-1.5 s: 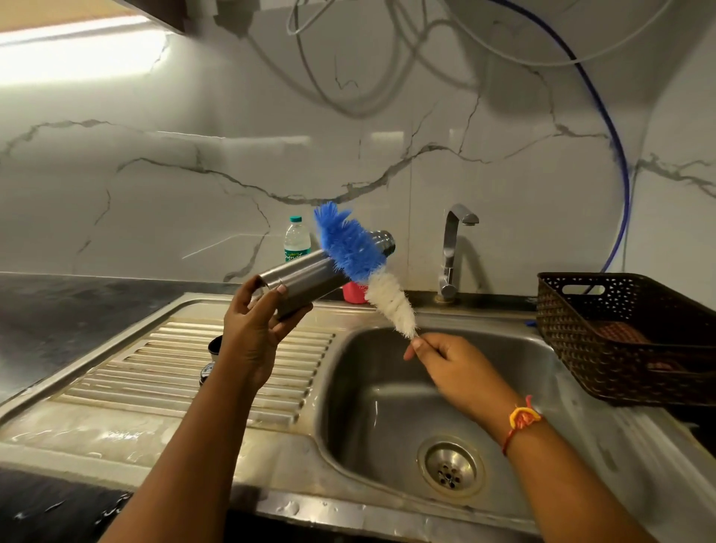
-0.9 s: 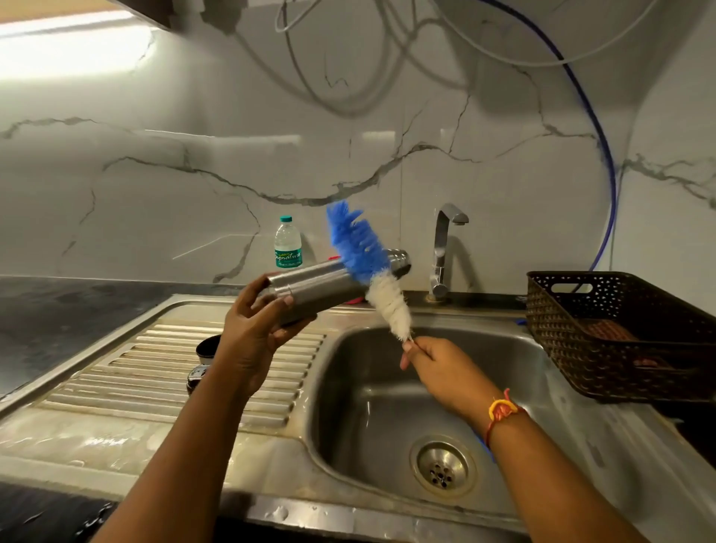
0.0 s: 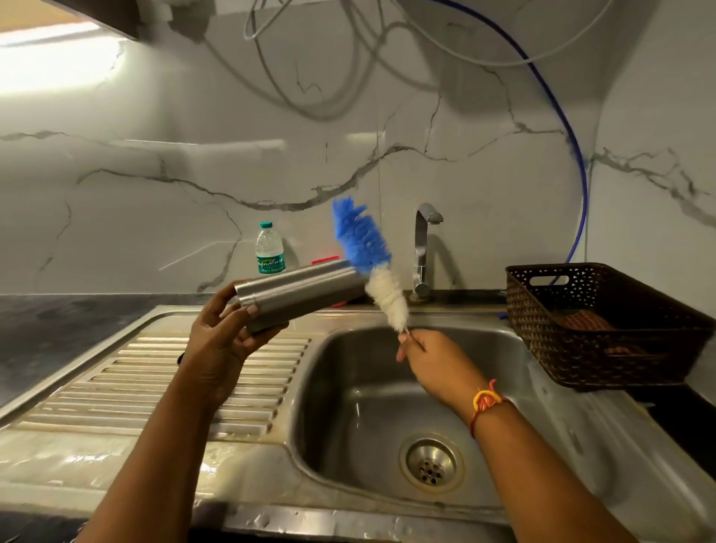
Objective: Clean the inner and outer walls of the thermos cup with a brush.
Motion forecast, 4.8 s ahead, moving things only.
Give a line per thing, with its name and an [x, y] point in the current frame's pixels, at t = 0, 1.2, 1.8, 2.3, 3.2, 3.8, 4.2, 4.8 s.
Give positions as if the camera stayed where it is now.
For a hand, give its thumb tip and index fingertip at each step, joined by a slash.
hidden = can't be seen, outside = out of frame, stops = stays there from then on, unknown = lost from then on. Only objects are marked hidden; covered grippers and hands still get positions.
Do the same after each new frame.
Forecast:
stainless steel thermos: [310, 290] [363, 320] [295, 278] [300, 295] [320, 303] [315, 293] [329, 303] [276, 278]
blue and white bottle brush: [395, 313] [407, 299] [343, 331] [348, 333] [373, 323] [399, 313] [404, 313] [406, 319]
left hand: [252, 311]/[247, 287] [322, 364]/[318, 309] [283, 326]/[248, 286] [298, 334]/[267, 292] [307, 343]/[284, 292] [298, 336]/[270, 288] [294, 342]/[272, 296] [217, 297]/[215, 293]
right hand: [404, 333]/[398, 358] [398, 308]/[388, 337] [365, 344]/[353, 338] [366, 349]/[354, 354] [387, 340]/[377, 350] [411, 329]/[402, 338] [414, 334]/[405, 346] [413, 339]/[395, 349]

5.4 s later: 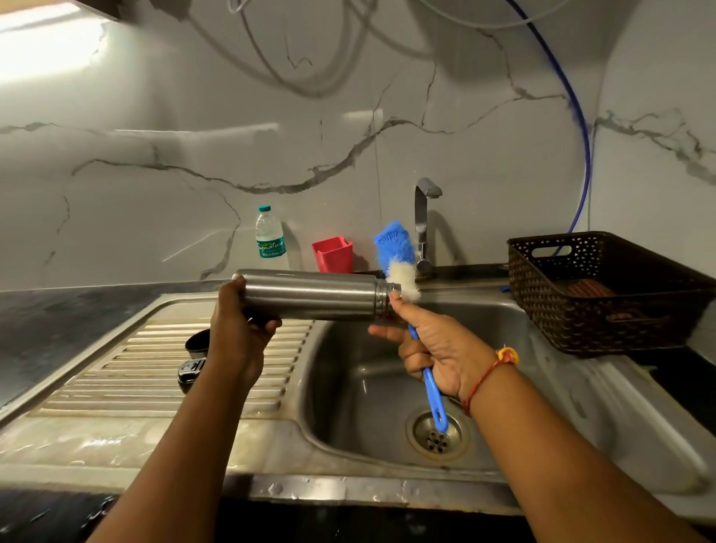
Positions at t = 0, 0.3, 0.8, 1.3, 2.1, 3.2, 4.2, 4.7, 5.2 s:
stainless steel thermos: [317, 296] [303, 292] [265, 286] [217, 289] [223, 285] [225, 279] [243, 284] [206, 287] [204, 288]
blue and white bottle brush: [407, 293] [393, 291] [391, 290] [357, 297] [351, 306] [353, 312] [354, 315] [368, 301] [348, 313]
left hand: [238, 279]/[250, 285] [264, 274]/[278, 281] [286, 280]/[277, 276] [246, 271]/[231, 274] [259, 274]/[231, 277] [257, 270]/[238, 260] [238, 273]/[252, 277] [231, 272]/[225, 275] [240, 274]/[215, 277]
right hand: [391, 298]/[384, 314] [382, 303]/[372, 320] [392, 304]/[374, 317] [372, 313]/[356, 331] [362, 322]/[363, 341] [366, 326]/[349, 340] [370, 324]/[363, 346] [383, 312]/[372, 332] [358, 330]/[346, 330]

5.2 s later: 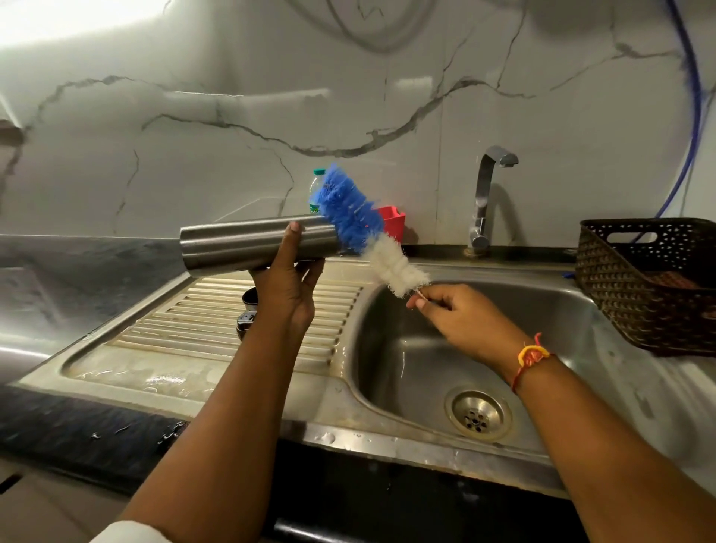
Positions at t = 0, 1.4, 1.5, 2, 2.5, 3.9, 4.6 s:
stainless steel thermos: [266, 243] [269, 239] [305, 242] [275, 242] [286, 239] [238, 246] [254, 240]
blue and white bottle brush: [407, 280] [407, 277] [408, 281] [435, 264] [413, 286] [430, 282] [437, 279]
left hand: [303, 231]/[275, 233] [320, 233]/[295, 226] [346, 241]/[323, 229] [301, 226]/[298, 229] [295, 227]/[304, 231] [250, 225]/[253, 242] [281, 231]/[262, 241]
right hand: [417, 297]/[403, 297] [417, 298]/[390, 302] [414, 299]/[387, 301] [436, 286]/[413, 287] [426, 305]/[402, 316] [459, 295]/[439, 281] [477, 291]/[459, 285]

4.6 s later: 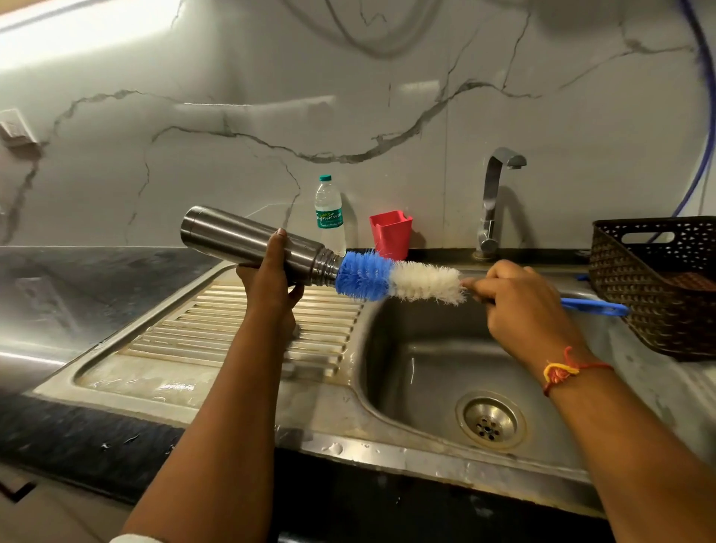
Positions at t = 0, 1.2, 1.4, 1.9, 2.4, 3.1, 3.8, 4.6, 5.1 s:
stainless steel thermos: [260, 247] [318, 240] [313, 251] [305, 247] [338, 236] [332, 255] [312, 246] [336, 255] [305, 253]
blue and white bottle brush: [444, 284] [408, 294] [406, 294] [394, 289] [397, 296] [383, 300] [373, 286] [392, 297] [373, 293]
left hand: [286, 238]/[268, 249] [331, 231]/[341, 254] [320, 240]/[335, 252] [338, 233]/[343, 244] [356, 232]/[366, 246] [350, 234]/[358, 254] [323, 229]/[338, 240] [356, 237]/[348, 260] [326, 228]/[321, 252]
right hand: [486, 296]/[467, 290] [423, 310]/[426, 310] [440, 312]/[441, 302] [424, 304]/[430, 324] [414, 317]/[412, 311] [406, 309]/[397, 335] [413, 315]/[398, 337] [411, 309]/[413, 326] [403, 308]/[400, 328]

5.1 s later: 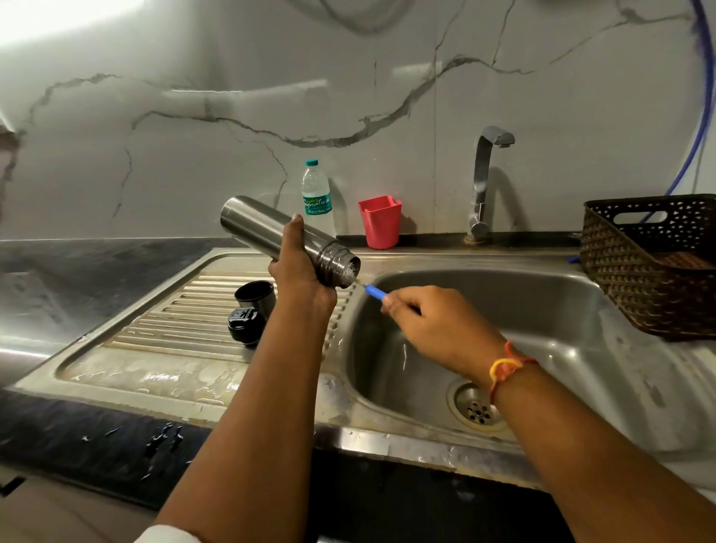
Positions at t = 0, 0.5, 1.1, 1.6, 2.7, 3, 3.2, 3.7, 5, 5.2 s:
stainless steel thermos: [289, 240] [319, 213] [291, 239] [297, 236] [309, 228] [316, 221] [297, 232] [299, 220] [291, 236] [325, 224]
left hand: [308, 213]/[307, 239] [326, 205]/[353, 220] [314, 220]/[314, 245] [317, 219]/[316, 243] [324, 213]/[352, 229] [324, 213]/[346, 230] [314, 215]/[320, 237] [307, 217]/[327, 227] [309, 219]/[318, 238] [333, 216]/[344, 234]
right hand: [387, 294]/[385, 314] [386, 306]/[376, 325] [402, 304]/[419, 329] [394, 312]/[408, 337] [385, 298]/[396, 318] [389, 301]/[396, 331] [398, 303]/[416, 327] [388, 312]/[368, 330] [387, 308]/[398, 338] [386, 298]/[382, 328]

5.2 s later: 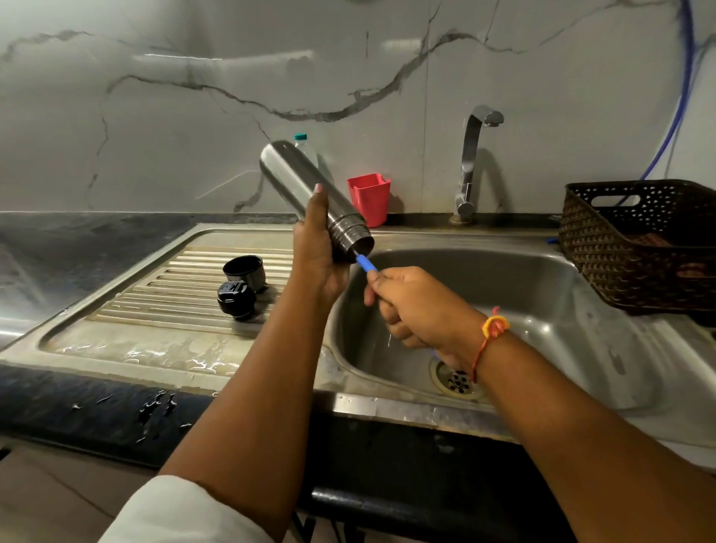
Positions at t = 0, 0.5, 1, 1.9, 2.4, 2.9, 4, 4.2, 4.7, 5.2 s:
stainless steel thermos: [315, 198] [315, 194] [315, 218] [290, 202] [345, 192] [290, 217] [333, 215] [315, 220] [313, 194] [337, 191]
blue and white bottle brush: [358, 255] [367, 248] [361, 260] [345, 245] [388, 245] [342, 254] [381, 253] [360, 263] [358, 249] [380, 246]
left hand: [323, 190]/[334, 209] [321, 186]/[339, 205] [319, 185]/[339, 217] [309, 186]/[336, 198] [338, 198]/[349, 213] [302, 190]/[318, 211] [330, 190]/[349, 217] [323, 190]/[340, 220] [314, 183]/[342, 196] [336, 197]/[347, 211]
right hand: [375, 270]/[371, 299] [386, 266]/[381, 296] [378, 277]/[386, 305] [375, 268]/[379, 295] [396, 261]/[406, 291] [373, 276]/[375, 312] [393, 269]/[414, 296] [372, 276]/[394, 309] [372, 261]/[387, 288] [387, 258]/[395, 296]

